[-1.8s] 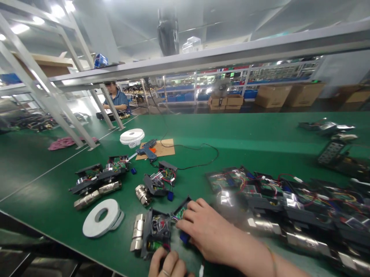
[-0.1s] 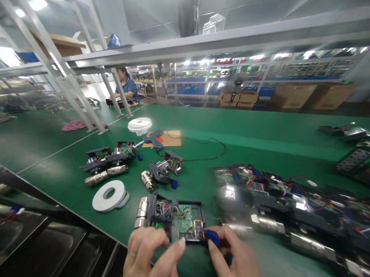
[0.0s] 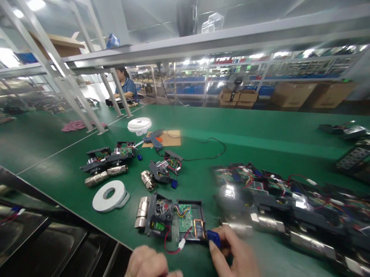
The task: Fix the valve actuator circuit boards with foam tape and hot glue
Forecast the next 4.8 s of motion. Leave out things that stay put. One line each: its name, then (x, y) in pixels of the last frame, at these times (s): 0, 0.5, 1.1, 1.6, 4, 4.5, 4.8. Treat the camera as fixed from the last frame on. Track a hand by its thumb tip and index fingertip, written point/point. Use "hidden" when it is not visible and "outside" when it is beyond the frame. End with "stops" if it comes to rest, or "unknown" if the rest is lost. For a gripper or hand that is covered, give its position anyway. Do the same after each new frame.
valve actuator with open circuit board housing: (171, 217) (170, 216) (163, 214) stops
white foam tape roll: (109, 195) (109, 195) (109, 195) (109, 195) (109, 193) (109, 193) (119, 185)
small blue component: (212, 236) (208, 242) (190, 232) (184, 221) hidden hidden hidden

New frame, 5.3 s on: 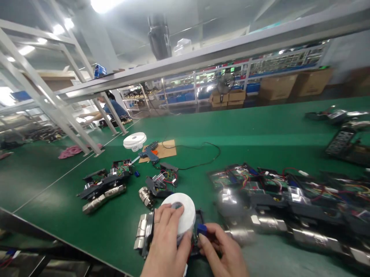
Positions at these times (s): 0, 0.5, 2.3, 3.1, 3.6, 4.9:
valve actuator with open circuit board housing: (149, 232) (149, 232) (159, 227) (163, 228) (166, 230) (167, 232)
white foam tape roll: (177, 214) (179, 213) (127, 213) stops
small blue component: (202, 229) (199, 228) (202, 224) (182, 248) hidden hidden
left hand: (183, 229)/(183, 210) (186, 229)/(185, 210) (167, 249)/(171, 221) (174, 249)/(174, 221) (177, 253)/(186, 241) unknown
right hand: (201, 237)/(197, 236) (200, 236)/(195, 235) (201, 229)/(198, 227) (192, 246)/(186, 253) (191, 246)/(187, 254) (199, 243)/(196, 243)

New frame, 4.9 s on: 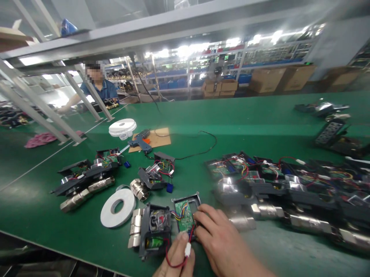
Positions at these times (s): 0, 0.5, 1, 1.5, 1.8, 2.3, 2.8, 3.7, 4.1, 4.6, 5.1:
valve actuator with open circuit board housing: (165, 227) (171, 219) (177, 213) (182, 206) stops
white foam tape roll: (118, 208) (118, 208) (118, 208) (118, 208) (118, 208) (118, 208) (118, 208) (118, 208) (114, 203) (110, 215) (113, 204)
small blue component: (169, 188) (169, 188) (169, 188) (169, 188) (169, 188) (169, 188) (170, 197) (160, 174) (160, 167) stops

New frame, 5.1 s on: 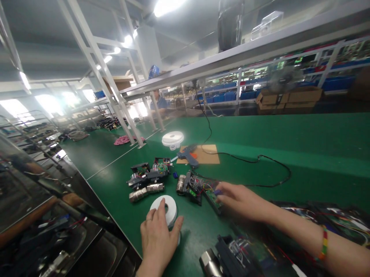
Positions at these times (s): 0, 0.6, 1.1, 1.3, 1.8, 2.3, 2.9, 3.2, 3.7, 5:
white foam tape roll: (164, 212) (163, 213) (163, 211) (168, 203) (201, 182) (202, 181) (205, 181) (206, 182) (180, 192) (160, 219)
small blue component: (218, 192) (220, 192) (221, 189) (224, 187) (227, 185) (229, 184) (229, 184) (229, 181) (225, 182) (219, 204)
left hand: (173, 215)/(163, 201) (162, 227)/(166, 211) (161, 226)/(167, 214) (174, 215)/(172, 203) (208, 190)/(204, 182) (210, 187)/(206, 179) (215, 188)/(210, 179) (216, 186)/(211, 178) (192, 201)/(187, 189) (219, 217)/(221, 203)
right hand: (219, 196)/(218, 198) (220, 196)/(220, 198) (222, 194)/(220, 193) (223, 192)/(220, 193) (224, 192)/(222, 190) (224, 191)/(224, 191) (225, 190)/(223, 189) (224, 187)/(226, 189) (220, 186)/(221, 189) (226, 210)/(223, 212)

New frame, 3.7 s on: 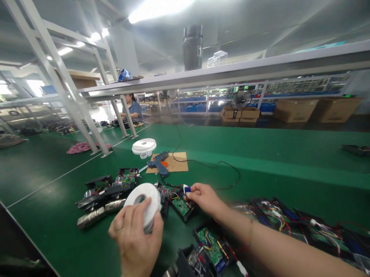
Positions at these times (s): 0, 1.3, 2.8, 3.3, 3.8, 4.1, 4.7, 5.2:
valve actuator with open circuit board housing: (201, 258) (201, 258) hidden (196, 251) (203, 242) stops
valve actuator with open circuit board housing: (169, 199) (166, 198) (170, 202) (171, 207) (173, 210) (176, 205) (180, 203) (183, 203)
white foam tape roll: (143, 206) (117, 244) (117, 244) (117, 244) (117, 244) (117, 244) hidden hidden
small blue component: (187, 189) (181, 213) (190, 214) (190, 214) hidden hidden hidden hidden
left hand: (154, 215)/(150, 203) (184, 226)/(186, 210) (152, 197)/(156, 183) (165, 210)/(161, 201) (171, 213)/(164, 196) (180, 200)/(177, 190) (178, 206)/(183, 198) (180, 200)/(177, 197)
right hand: (185, 193)/(186, 197) (190, 217)/(188, 220) unknown

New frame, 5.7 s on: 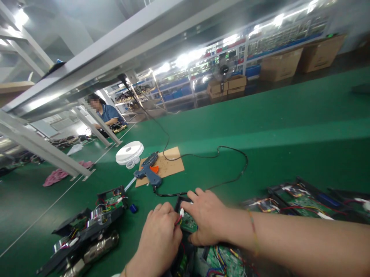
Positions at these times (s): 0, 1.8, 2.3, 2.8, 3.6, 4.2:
valve actuator with open circuit board housing: (184, 235) hidden (189, 224) (191, 229) (190, 232) (190, 233)
hot glue gun with orange trigger: (148, 170) (141, 157) (193, 147) (218, 185) (210, 192) (208, 192)
small blue component: hidden hidden (174, 237) (184, 231) (185, 227) (184, 227)
right hand: (189, 244)/(186, 212) (133, 158)/(139, 158) (194, 159)/(183, 162) (216, 196)/(216, 200) (213, 205)/(216, 212) (211, 204)/(217, 214)

